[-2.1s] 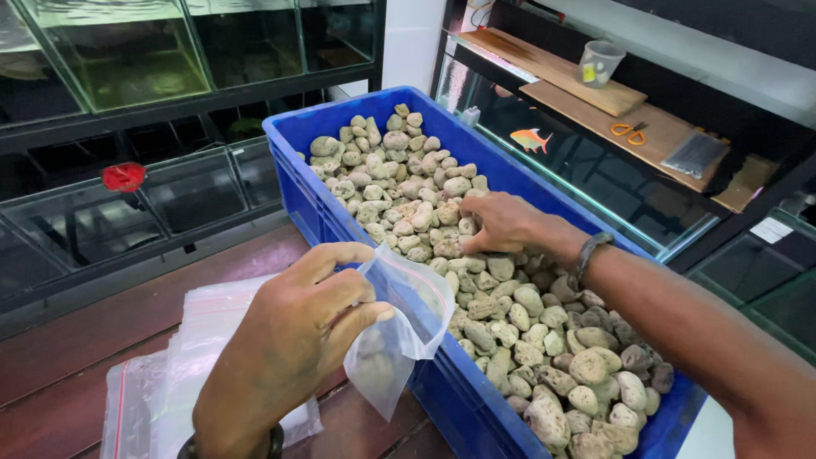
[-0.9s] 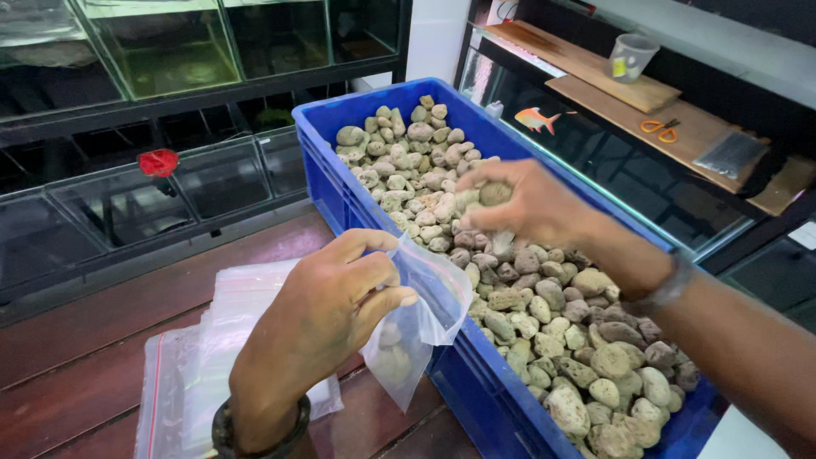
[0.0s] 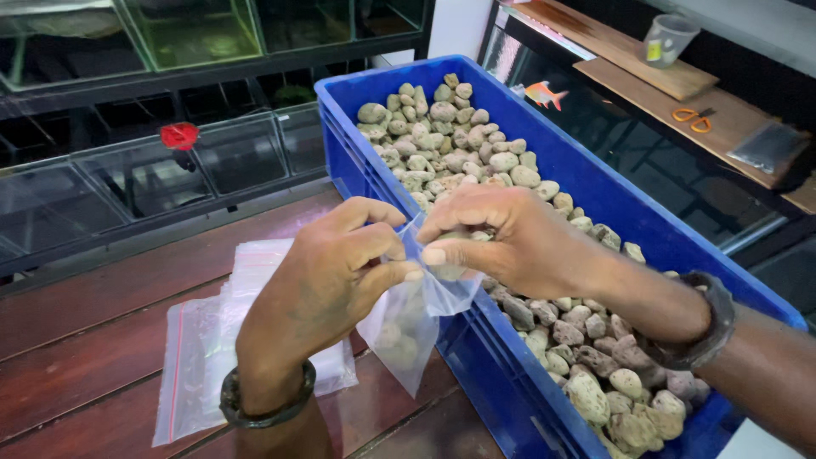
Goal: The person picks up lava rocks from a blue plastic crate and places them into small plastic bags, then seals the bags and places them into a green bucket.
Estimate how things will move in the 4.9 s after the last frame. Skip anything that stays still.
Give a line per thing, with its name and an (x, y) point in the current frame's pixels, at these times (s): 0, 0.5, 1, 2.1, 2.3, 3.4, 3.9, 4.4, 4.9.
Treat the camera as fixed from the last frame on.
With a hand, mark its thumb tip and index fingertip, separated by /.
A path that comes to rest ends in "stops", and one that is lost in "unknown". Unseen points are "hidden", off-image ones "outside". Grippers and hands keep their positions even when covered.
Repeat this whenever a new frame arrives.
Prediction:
clear zip bag with rocks: (414, 310) (420, 298) (423, 296) (418, 294) (419, 296) (399, 317) (356, 408) outside (312, 424)
handful of beige lava rocks: (456, 249) (404, 328) (405, 328) (397, 329) (400, 331) hidden hidden hidden hidden
handful of beige lava rocks: hidden hidden hidden (499, 221) (494, 160) hidden hidden hidden hidden
left hand: (417, 266)/(390, 275) (418, 277)/(387, 286) (422, 279)/(386, 286) (418, 278)/(387, 287) (423, 277)/(390, 282) (357, 340)/(359, 290) (301, 433)/(283, 420) outside (250, 424)/(229, 364)
right hand: (426, 262)/(416, 250) (488, 271)/(462, 239) (468, 291)/(463, 276) (477, 224)/(486, 228) (448, 149)/(466, 149) (428, 295)/(432, 286) (455, 371)/(429, 347) (388, 421)/(393, 410) (345, 408)/(354, 321)

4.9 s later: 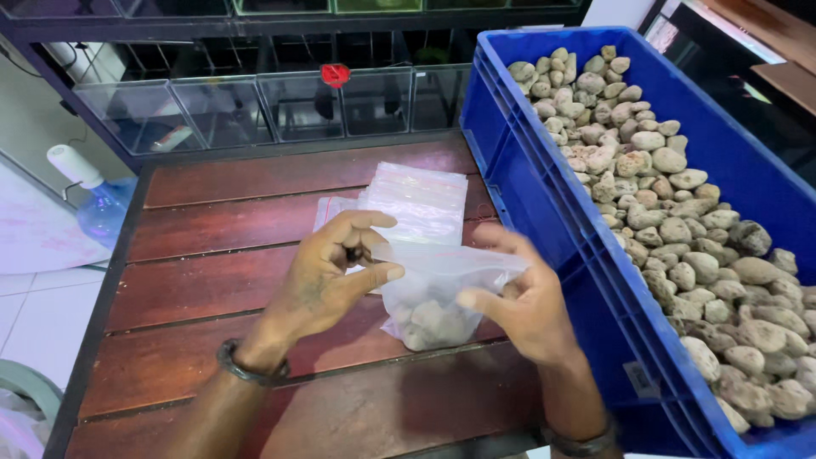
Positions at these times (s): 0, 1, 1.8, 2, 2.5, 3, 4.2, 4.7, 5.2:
clear zip bag with rocks: (437, 293) (413, 295) (423, 305) (425, 309) (430, 317) (428, 314) (421, 303) (424, 295) (418, 291)
left hand: (397, 273)/(393, 224) (379, 284)/(388, 273) (410, 286)/(405, 292) (418, 288)/(415, 293) (425, 300)/(422, 299) (425, 290)/(424, 292) (398, 277)/(398, 269) (393, 261)/(391, 256) (392, 269)/(390, 273)
right hand: (463, 294)/(485, 230) (459, 257)/(453, 255) (445, 276)/(445, 274) (441, 286)/(438, 284) (438, 296)/(436, 292) (438, 290)/(436, 292) (486, 273)/(484, 273) (479, 263)/(478, 261) (449, 263)/(454, 263)

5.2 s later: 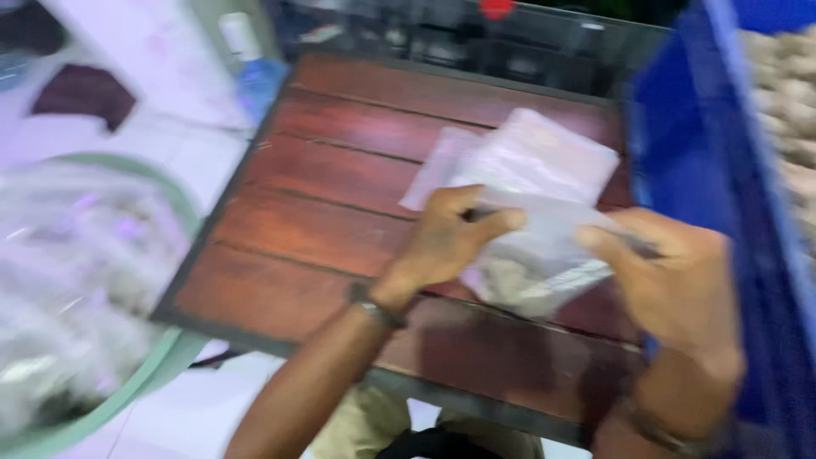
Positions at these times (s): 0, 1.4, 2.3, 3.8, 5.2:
clear zip bag with rocks: (535, 252) outside outside hidden hidden
left hand: (518, 219)/(511, 224) outside outside (449, 241)/(446, 223) (524, 252)/(522, 207)
right hand: (584, 236)/(586, 238) outside outside (551, 221)/(560, 209) (555, 192)/(556, 188)

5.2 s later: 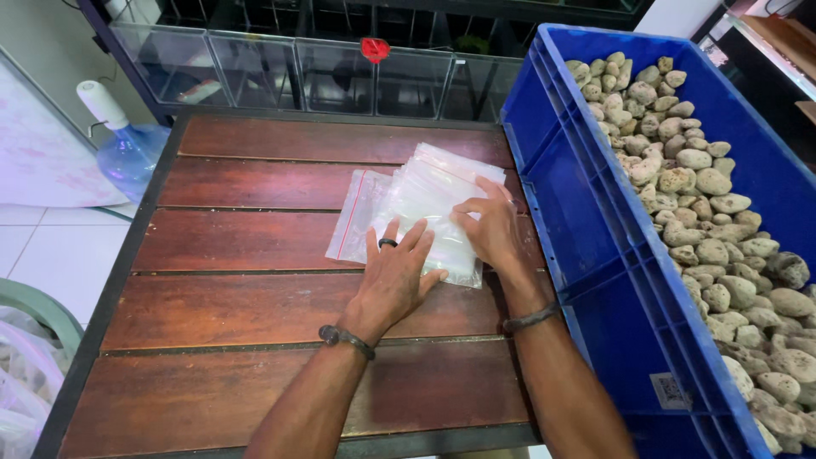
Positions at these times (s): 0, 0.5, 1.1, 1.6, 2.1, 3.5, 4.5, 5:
empty clear zip bag: (440, 208) (443, 224) (435, 240) (424, 264) (432, 259) (419, 239) (423, 242) (405, 231)
left hand: (441, 275)/(429, 235) (409, 208)/(405, 229) (386, 242)/(391, 209) (394, 272)/(358, 256) (408, 291)/(397, 255) (427, 242)/(390, 214) (419, 238)/(407, 217) (438, 246)/(425, 255)
right hand: (455, 214)/(454, 210) (442, 257)/(444, 253) (452, 240)/(444, 232) (445, 252)/(440, 233) (444, 255)/(440, 234) (435, 245)/(431, 247) (444, 237)/(445, 240) (437, 238)/(436, 237)

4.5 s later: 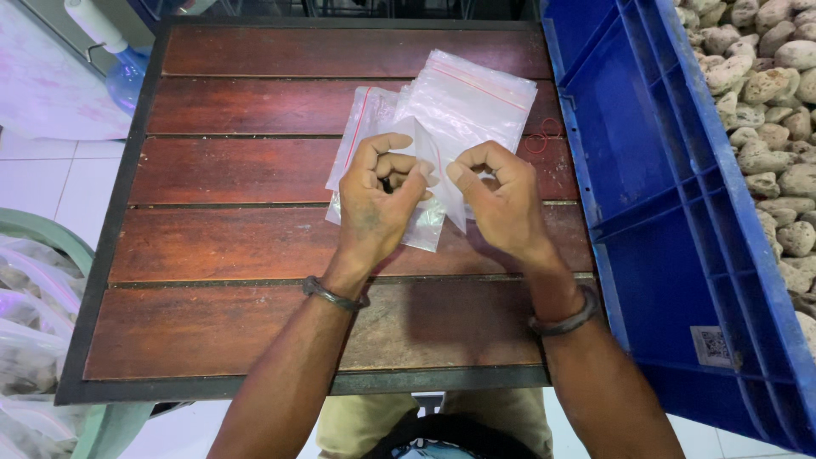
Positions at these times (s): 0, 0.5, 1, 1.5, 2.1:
empty clear zip bag: (431, 172) (409, 159) (435, 168) (374, 122) (545, 99)
left hand: (424, 168)/(411, 142) (447, 177)/(433, 188) (424, 182)/(407, 199) (442, 171)/(463, 127) (517, 118)/(492, 109)
right hand: (456, 166)/(457, 170) (445, 168)/(443, 166) (485, 152)/(484, 156) (447, 172)/(441, 135) (658, 28)/(571, 49)

